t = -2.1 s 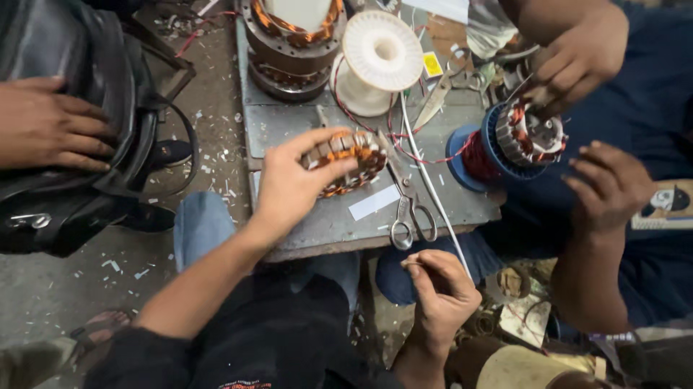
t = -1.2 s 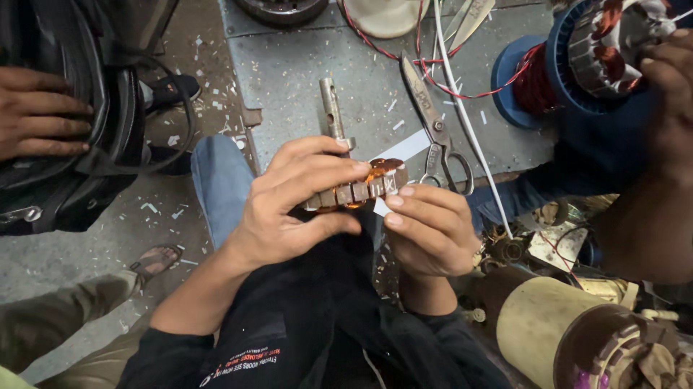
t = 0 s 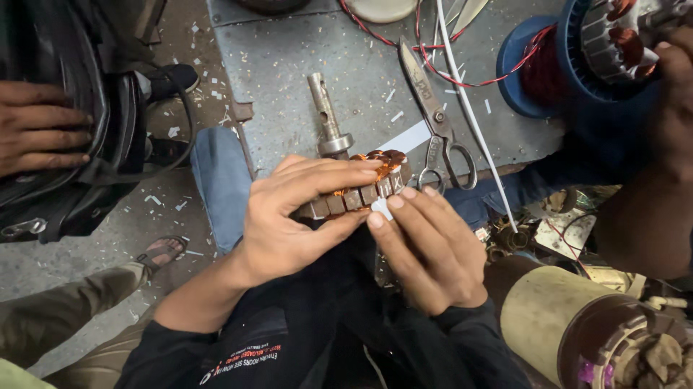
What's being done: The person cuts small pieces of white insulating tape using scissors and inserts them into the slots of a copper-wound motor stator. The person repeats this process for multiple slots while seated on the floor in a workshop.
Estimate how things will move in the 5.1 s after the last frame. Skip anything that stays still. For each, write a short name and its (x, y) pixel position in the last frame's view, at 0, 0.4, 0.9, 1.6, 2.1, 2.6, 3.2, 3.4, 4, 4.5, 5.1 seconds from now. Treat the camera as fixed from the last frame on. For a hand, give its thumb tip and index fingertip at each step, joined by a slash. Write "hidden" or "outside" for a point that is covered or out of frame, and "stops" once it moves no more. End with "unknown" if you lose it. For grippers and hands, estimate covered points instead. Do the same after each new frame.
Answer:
copper-wound motor stator with shaft: (349, 189) (357, 188) (356, 186) (334, 175) (325, 179) (350, 202) (338, 191) (335, 191) (340, 186) (348, 182) (342, 171)
small white insulating piece: (381, 207) (386, 208) (384, 204) (385, 169) hidden hidden hidden hidden hidden hidden hidden
left hand: (361, 215)/(365, 175) (367, 219)/(371, 172) (368, 216)/(369, 171) (348, 205)/(346, 155) (356, 257)/(298, 172) (361, 247)/(358, 190) (337, 217)/(326, 210) (333, 210)/(332, 207) (337, 210)/(343, 206) (348, 206)/(352, 198) (349, 194)/(347, 122)
right hand: (383, 223)/(374, 215) (393, 226)/(383, 206) (395, 224)/(382, 206) (424, 200)/(436, 177) (359, 234)/(357, 220) (384, 221)/(401, 205) (367, 200)/(377, 208) (371, 199)/(379, 208) (379, 194)/(380, 205) (383, 185)/(379, 189) (412, 203)/(424, 212)

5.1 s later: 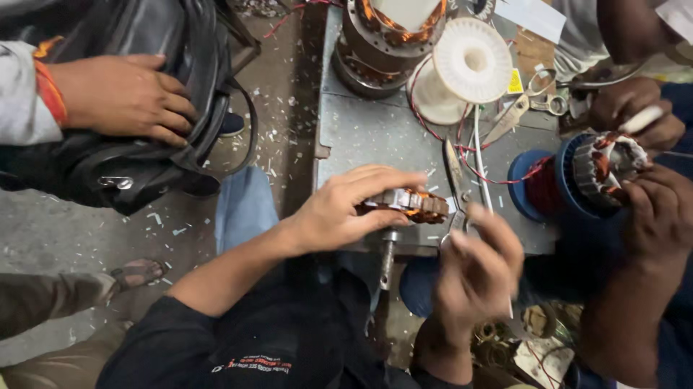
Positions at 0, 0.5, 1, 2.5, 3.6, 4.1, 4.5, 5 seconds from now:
copper-wound motor stator with shaft: (398, 204) (399, 222) (403, 228) (396, 224) (405, 226) (402, 227) stops
small white insulating piece: hidden hidden (423, 266) (415, 250) (425, 244) (429, 242) (416, 246) (418, 246)
left hand: (397, 224)/(414, 170) (392, 247)/(406, 205) (398, 260)/(411, 211) (401, 249)/(413, 219) (401, 251)/(416, 216) (400, 256)/(415, 218) stops
right hand: (445, 241)/(457, 246) (487, 370)/outside (423, 273)/(437, 273) (410, 263)/(413, 251) (426, 251)/(423, 241) (423, 247)/(416, 232) (428, 275)/(416, 247) (424, 276)/(414, 247)

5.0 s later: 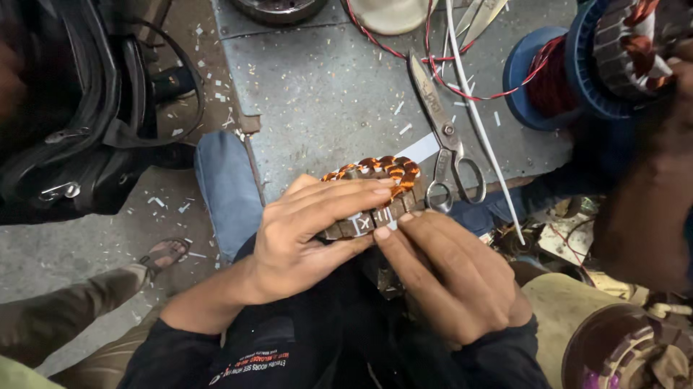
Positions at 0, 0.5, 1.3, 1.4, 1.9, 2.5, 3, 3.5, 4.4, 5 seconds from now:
copper-wound motor stator with shaft: (363, 200) (361, 208) (361, 211) (359, 211) (361, 214) (367, 249) (439, 311) (445, 308) (385, 267) (347, 196)
small white insulating piece: (391, 224) (379, 232) (381, 241) (379, 241) (386, 242) hidden hidden hidden hidden hidden
left hand: (374, 237)/(381, 189) (374, 257)/(372, 200) (375, 262)/(368, 218) (373, 262)/(366, 219) (375, 276)/(363, 229) (341, 295)/(348, 292) outside outside (348, 364)/(337, 312) (354, 219)/(340, 184)
right hand: (407, 257)/(383, 230) (378, 232)/(406, 202) (364, 240)/(385, 203) (365, 244)/(381, 205) (369, 261)/(391, 203) (398, 273)/(419, 232) (570, 295)/(575, 282) (621, 75)/(642, 76) unknown

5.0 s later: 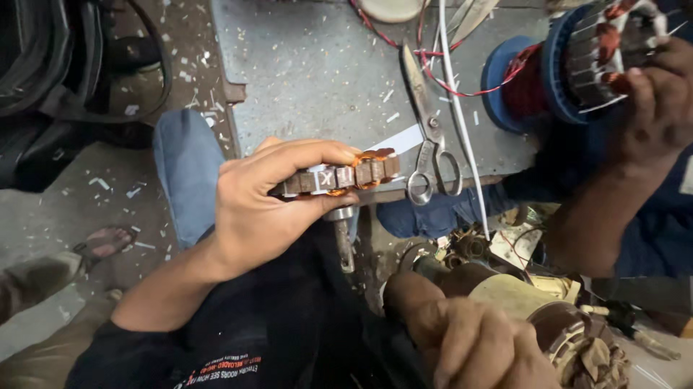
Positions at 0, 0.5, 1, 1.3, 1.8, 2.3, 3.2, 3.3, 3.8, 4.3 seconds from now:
copper-wound motor stator with shaft: (338, 177) (344, 189) (344, 195) (344, 198) (347, 195) (342, 113) (332, 99) stops
large metal scissors: (431, 124) (431, 124) (431, 124) (431, 124) (431, 124) (431, 124) (515, 231) (462, 266) (366, 244) (365, 235)
long white insulating strip: (397, 142) (397, 142) (397, 142) (397, 142) (397, 142) (397, 142) (396, 176) (398, 176) (404, 181) (394, 174)
small white insulating piece: hidden (382, 218) (381, 217) (381, 220) (385, 217) (441, 99) stops
left hand: (352, 194)/(345, 154) (356, 204)/(351, 166) (354, 224)/(362, 177) (351, 220)/(360, 184) (357, 217)/(363, 178) (357, 64)/(355, 27) (355, 221)/(373, 200) (358, 210)/(371, 190) (363, 189)/(364, 166) (360, 182)/(358, 155)
right hand: (431, 285)/(456, 311) (375, 226)/(383, 227) (379, 216)/(386, 216) (369, 224)/(369, 219) (376, 218)/(373, 213) (454, 180)/(468, 156) (462, 237)/(496, 222) (427, 259)/(427, 245) (349, 291)/(361, 221) (348, 278)/(364, 220)

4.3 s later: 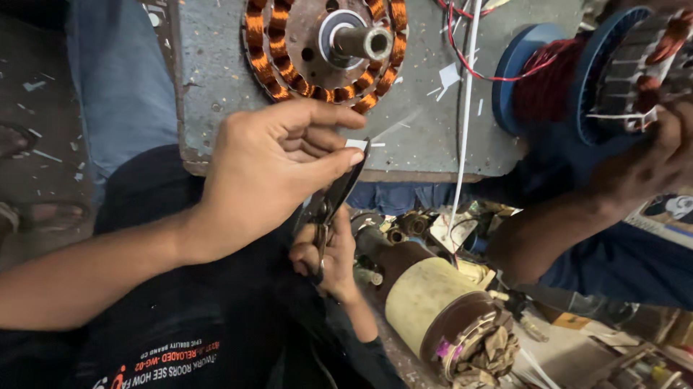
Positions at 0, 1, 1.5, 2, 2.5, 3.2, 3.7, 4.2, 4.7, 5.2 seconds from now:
copper-wound motor stator with shaft: (327, 39) (327, 39) (327, 39) (327, 39) (327, 39) (327, 39) (327, 39) (327, 39) (327, 39) (393, 75)
large metal scissors: (328, 207) (328, 205) (372, 207) (480, 163) (322, 208) (319, 202) (503, 118) (562, 158) stops
long white insulating strip: (435, 177) (489, 196) stops
small white insulating piece: (356, 146) (355, 148) (347, 136) (350, 118) (351, 141) (356, 142) (380, 146) (409, 143) (405, 171) (400, 202)
left hand: (353, 154)/(359, 118) (352, 157)/(361, 98) (344, 150)/(357, 105) (341, 132)/(356, 101) (348, 153)/(364, 100) (354, 151)/(366, 100) (365, 147)/(382, 130) (391, 147)/(415, 120) outside (405, 65)/outside
right hand: (297, 250)/(328, 188) (282, 241)/(319, 187) (366, 205)/(349, 202) (414, 175)/(481, 133) (292, 256)/(321, 181) (284, 220)/(313, 174) (437, 149)/(507, 96) (454, 149)/(477, 108) (372, 131)/(379, 118) (447, 164)/(465, 165)

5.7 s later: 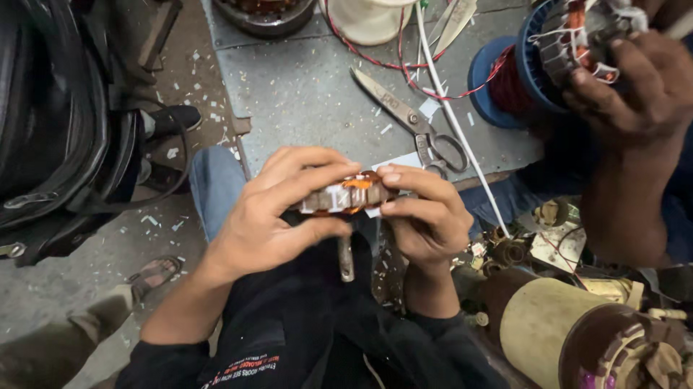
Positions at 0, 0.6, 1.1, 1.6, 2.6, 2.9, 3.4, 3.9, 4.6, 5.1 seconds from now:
copper-wound motor stator with shaft: (344, 194) (324, 203) (327, 199) (330, 202) (334, 201) (335, 204) (337, 203) (325, 215) (330, 212) (324, 211)
small white insulating piece: (372, 212) (372, 218) (371, 222) (360, 221) (358, 220) (356, 220) (356, 218) (339, 243) (341, 239) (330, 221)
left hand: (342, 226)/(349, 170) (339, 220)/(339, 186) (341, 221)/(335, 183) (344, 224)/(337, 185) (348, 226)/(341, 185) (347, 231)/(342, 187) (347, 230)/(341, 187) (343, 261)/(330, 202) (340, 258)/(330, 215) (338, 250)/(326, 203)
right hand: (372, 197)/(386, 198) (357, 209)/(363, 205) (375, 230)/(388, 227) (356, 231)/(363, 226) (360, 227)/(350, 219) (360, 223)/(349, 216) (368, 232)/(347, 215) (338, 245)/(365, 206) (337, 251)/(365, 214) (342, 219)/(359, 175)

